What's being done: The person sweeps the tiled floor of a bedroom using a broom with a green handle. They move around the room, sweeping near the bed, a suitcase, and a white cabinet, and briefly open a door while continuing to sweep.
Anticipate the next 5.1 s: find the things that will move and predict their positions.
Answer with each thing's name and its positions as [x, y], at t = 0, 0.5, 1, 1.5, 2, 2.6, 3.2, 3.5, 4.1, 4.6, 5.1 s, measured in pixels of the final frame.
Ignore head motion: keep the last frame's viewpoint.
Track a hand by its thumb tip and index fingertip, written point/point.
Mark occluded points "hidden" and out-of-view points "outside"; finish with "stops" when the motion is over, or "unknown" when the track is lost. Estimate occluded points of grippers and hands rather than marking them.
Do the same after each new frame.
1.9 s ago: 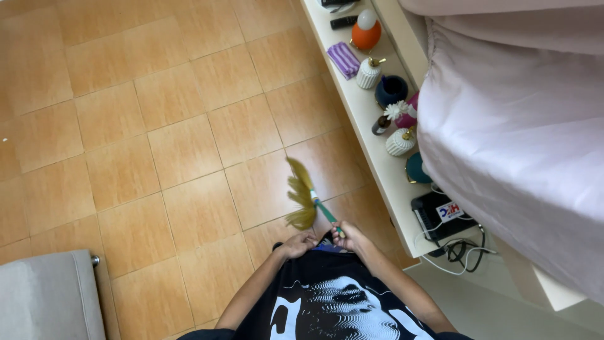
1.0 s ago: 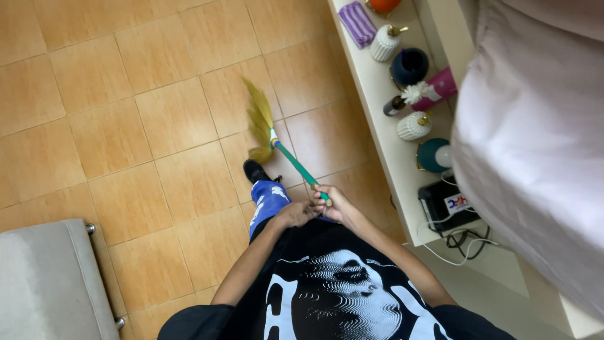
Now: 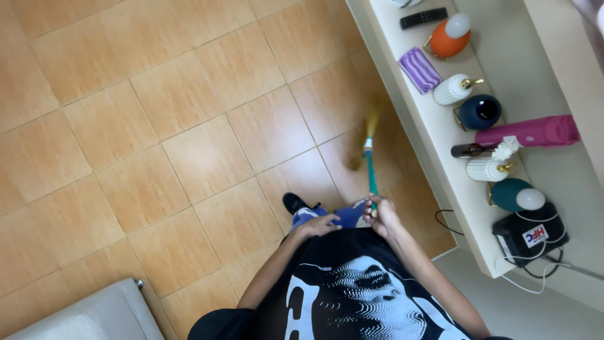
grass broom with green handle: [368, 156] [308, 133] [375, 119] [367, 88] [327, 28] [363, 65] [353, 99] [350, 104] [387, 126] [366, 129] [353, 165]
left hand: [339, 228]/[338, 219] [320, 204]/[320, 200] [327, 170]/[323, 166] [332, 149]/[327, 143] [290, 86]/[292, 86] [288, 69]/[292, 73] [295, 114]/[297, 118] [296, 129]/[300, 129] [285, 118]/[288, 118] [290, 127]/[293, 128] [297, 143]/[301, 143]
right hand: [372, 196]/[372, 197] [337, 170]/[337, 171] [373, 149]/[373, 150] [368, 123]/[368, 124] [334, 55]/[333, 57] [338, 99]/[336, 99] [324, 138]/[322, 140] [330, 149]/[329, 150] [364, 138]/[361, 140] [328, 184]/[327, 184] [338, 183]/[333, 187]

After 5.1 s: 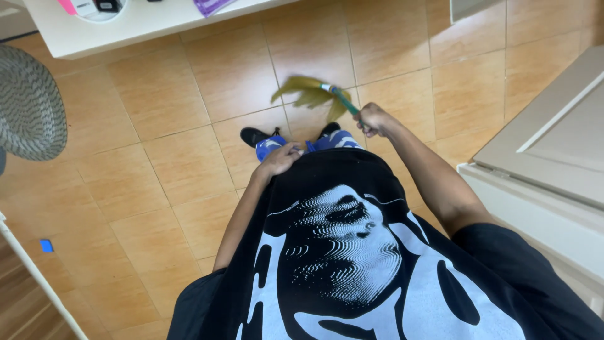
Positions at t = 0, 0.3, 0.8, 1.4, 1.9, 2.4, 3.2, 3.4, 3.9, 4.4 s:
grass broom with green handle: [338, 93] [342, 45] [372, 91] [405, 107] [363, 48] [377, 95] [349, 63] [331, 65] [303, 76] [334, 52]
left hand: [302, 152]/[299, 144] [306, 152]/[303, 144] [317, 154]/[314, 146] [315, 159]/[309, 152] [306, 168]/[302, 162] [311, 165]/[305, 157] [308, 167]/[302, 158] [306, 165]/[301, 156] [299, 159]/[293, 151] [300, 158]/[295, 150]
right hand: [354, 116]/[357, 123] [359, 96]/[361, 99] [413, 157]/[409, 157] [412, 121]/[412, 123] [391, 73]/[390, 76] [406, 139]/[395, 139] [357, 122]/[355, 121] [352, 132]/[349, 130] [321, 109]/[323, 108] [334, 114]/[337, 111]

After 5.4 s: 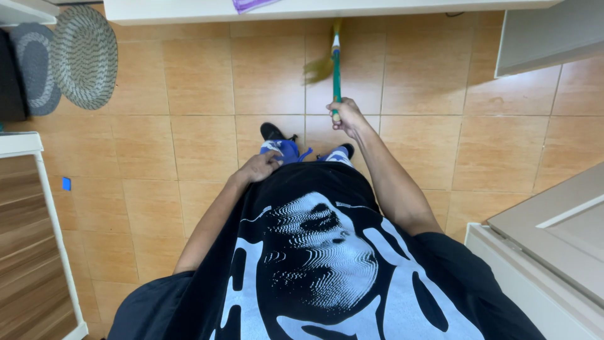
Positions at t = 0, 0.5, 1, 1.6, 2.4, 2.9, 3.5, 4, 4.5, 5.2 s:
grass broom with green handle: [336, 56] [295, 71] [328, 65] [345, 103] [407, 168] [366, 192] [374, 203] [370, 225] [404, 247] [442, 214]
left hand: [281, 164]/[279, 156] [280, 161]/[279, 154] [277, 160]/[275, 152] [296, 168]/[295, 156] [309, 161]/[315, 154] [297, 166]/[303, 161] [299, 168]/[305, 165] [312, 182]/[316, 177] [339, 200]/[342, 187] [392, 168]/[397, 166]
right hand: [328, 107]/[331, 107] [320, 123]/[319, 120] [336, 102]/[335, 103] [368, 179]/[364, 169] [354, 215]/[357, 211] [325, 224]/[324, 221] [318, 238]/[321, 234] [328, 250]/[326, 248] [355, 275]/[353, 271] [414, 216]/[410, 216]

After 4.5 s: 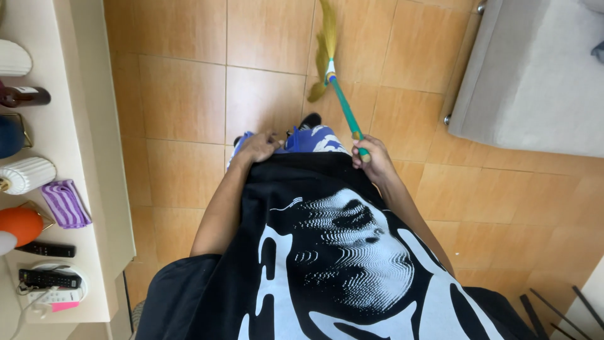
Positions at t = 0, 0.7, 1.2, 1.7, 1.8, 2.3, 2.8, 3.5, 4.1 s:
grass broom with green handle: [333, 80] [306, 25] outside outside outside outside outside outside outside
left hand: [282, 143]/[275, 134] [251, 82]/[254, 73] [231, 42]/[232, 36] outside outside outside outside outside outside
right hand: [356, 142]/[355, 141] [304, 62]/[305, 65] outside outside outside outside outside outside outside

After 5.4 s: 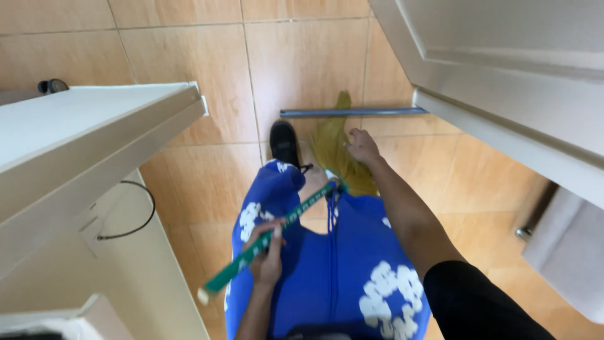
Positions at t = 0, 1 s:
gray-blue rod: [353, 112] [394, 164]
right hand: [343, 142]/[350, 131] [377, 168]/[379, 165]

